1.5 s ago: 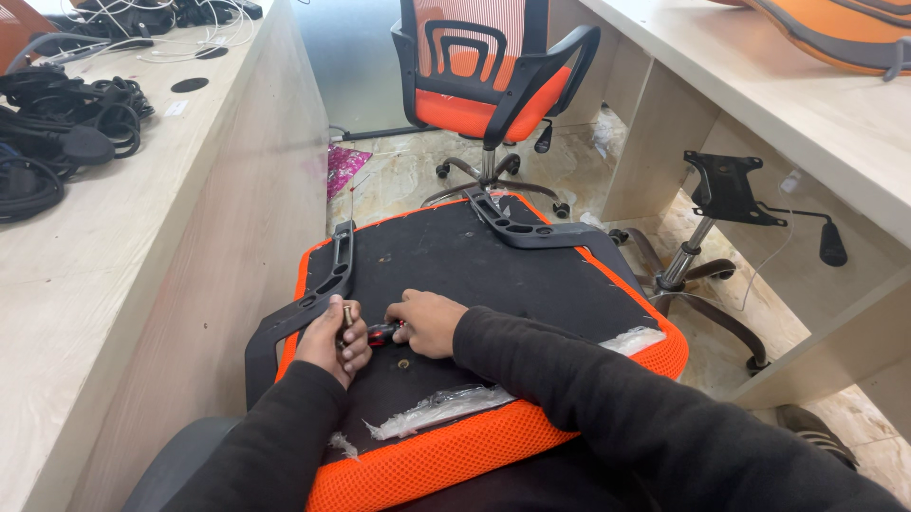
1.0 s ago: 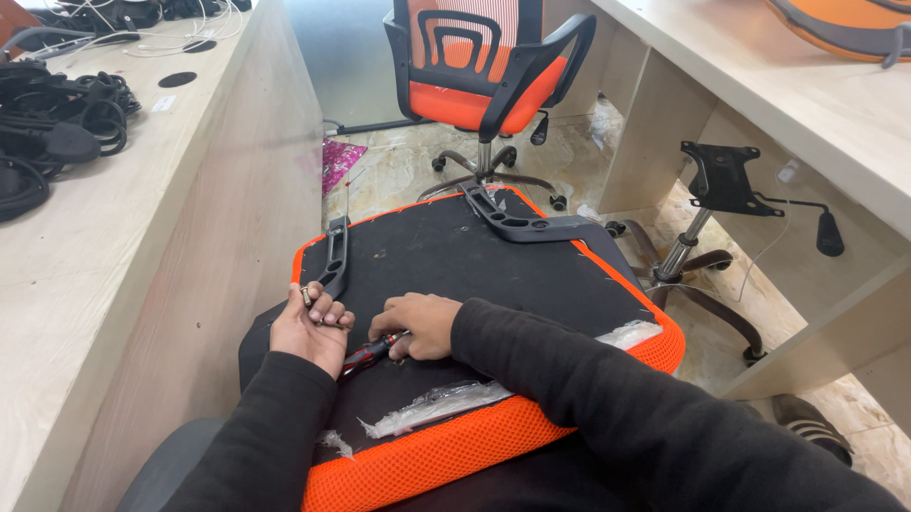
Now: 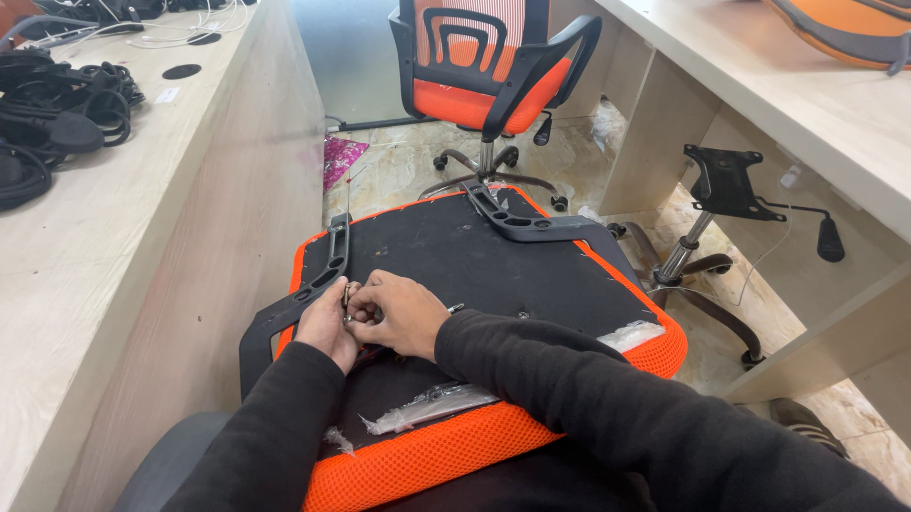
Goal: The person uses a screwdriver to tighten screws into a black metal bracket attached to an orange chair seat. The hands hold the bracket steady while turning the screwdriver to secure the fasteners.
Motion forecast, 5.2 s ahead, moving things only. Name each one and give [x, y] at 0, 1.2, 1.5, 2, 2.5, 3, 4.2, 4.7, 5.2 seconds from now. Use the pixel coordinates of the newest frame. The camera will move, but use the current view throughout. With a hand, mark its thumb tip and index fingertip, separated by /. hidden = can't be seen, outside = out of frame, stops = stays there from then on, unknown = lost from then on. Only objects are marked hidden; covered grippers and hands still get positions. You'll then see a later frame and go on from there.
silver screw: [346, 302] [392, 340] [391, 349] [389, 347] [387, 346] [392, 350] hidden hidden [399, 352]
left hand: [344, 277]/[355, 292] [384, 334]/[375, 325] [378, 332]/[366, 330] [373, 337]/[365, 327] [373, 334]/[361, 329] [384, 332]/[369, 330] [388, 334]/[378, 329] [384, 339]/[378, 328] [381, 339]/[375, 330]
right hand: [350, 328]/[356, 313] [395, 349]/[394, 340] [395, 356]/[395, 351] [386, 366]/[384, 349] [381, 374]/[385, 341] [386, 366]/[402, 349] [401, 357]/[402, 356] [385, 372]/[392, 348] [385, 373]/[395, 354]

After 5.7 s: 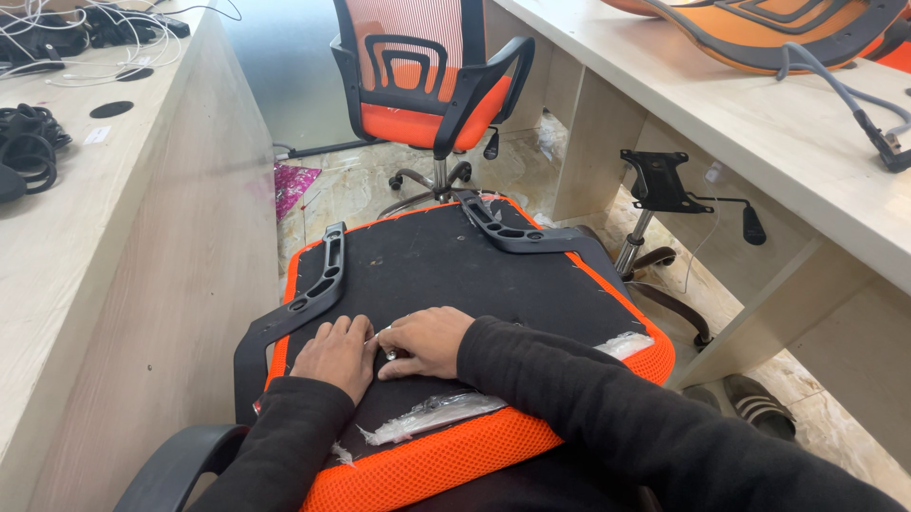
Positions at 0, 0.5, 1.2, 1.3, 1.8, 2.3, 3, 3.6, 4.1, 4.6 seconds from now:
red and black screwdriver: [373, 337] [373, 337] [373, 337] [373, 337] [373, 337] [373, 337] [371, 286] [369, 242] [362, 258] [353, 277]
left hand: [375, 340]/[364, 336] [374, 342]/[362, 340] [373, 343]/[363, 336] [375, 341]/[362, 338] [376, 341]/[362, 337] [375, 342]/[363, 339] [377, 340]/[367, 334] [362, 321]/[360, 341] [363, 335]/[372, 340] [360, 334]/[366, 331]
right hand: [383, 376]/[386, 351] [385, 379]/[400, 353] [383, 371]/[384, 360] [383, 372]/[389, 359] [386, 377]/[402, 355] [389, 377]/[403, 355] [391, 344]/[391, 333] [404, 276]/[398, 290] [380, 315]/[373, 312] [371, 323]/[362, 326]

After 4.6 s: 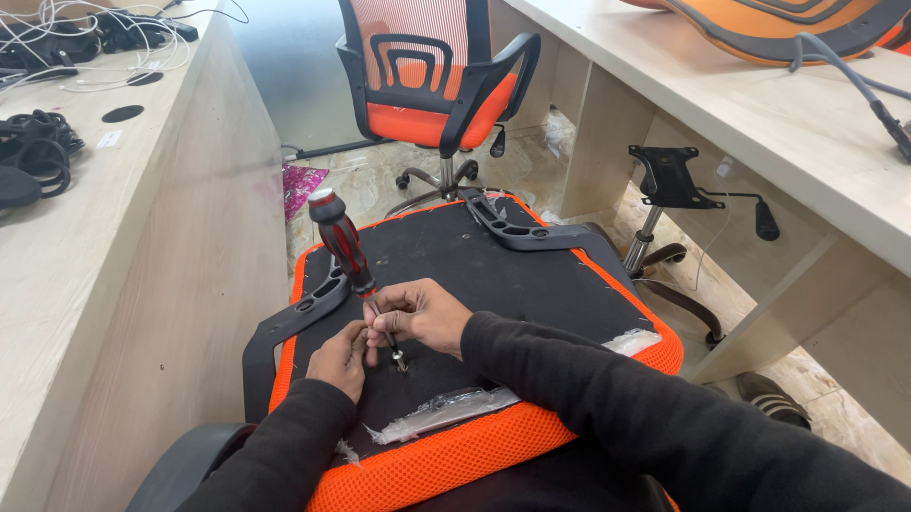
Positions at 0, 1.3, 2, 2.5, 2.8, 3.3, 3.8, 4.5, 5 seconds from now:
left hand: [366, 332]/[372, 329] [396, 355]/[399, 354] [395, 346]/[401, 344] [397, 350]/[404, 349] [399, 351]/[399, 358] [400, 352]/[403, 353] [397, 349]/[402, 350] [400, 346]/[406, 344] [394, 354]/[393, 354]

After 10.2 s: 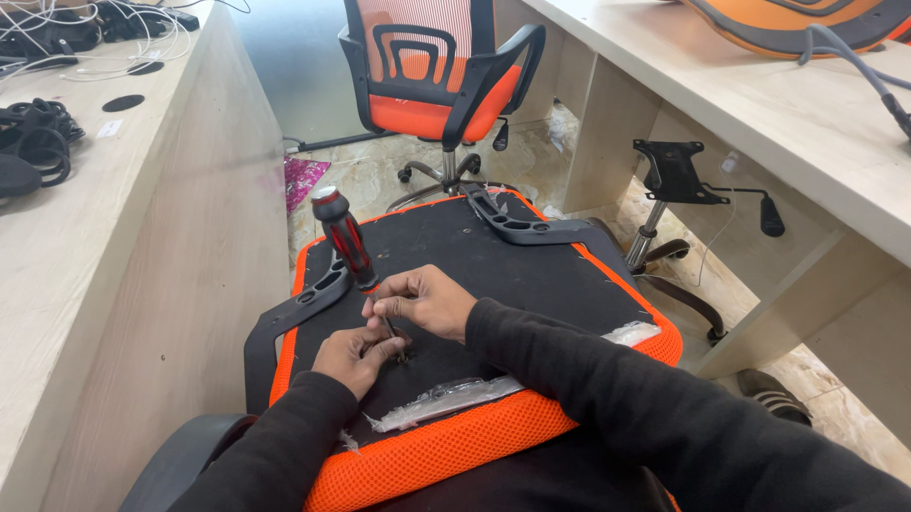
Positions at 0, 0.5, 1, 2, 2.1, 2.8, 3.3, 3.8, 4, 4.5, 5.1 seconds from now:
left hand: [400, 343]/[405, 343] [390, 347]/[388, 345] [389, 348]/[385, 344] [401, 345]/[397, 347] [402, 341]/[404, 344] [400, 349]/[396, 352] [401, 343]/[403, 344] [407, 339]/[411, 341] [405, 342]/[402, 345] [403, 340]/[405, 342] [403, 349]/[400, 352]

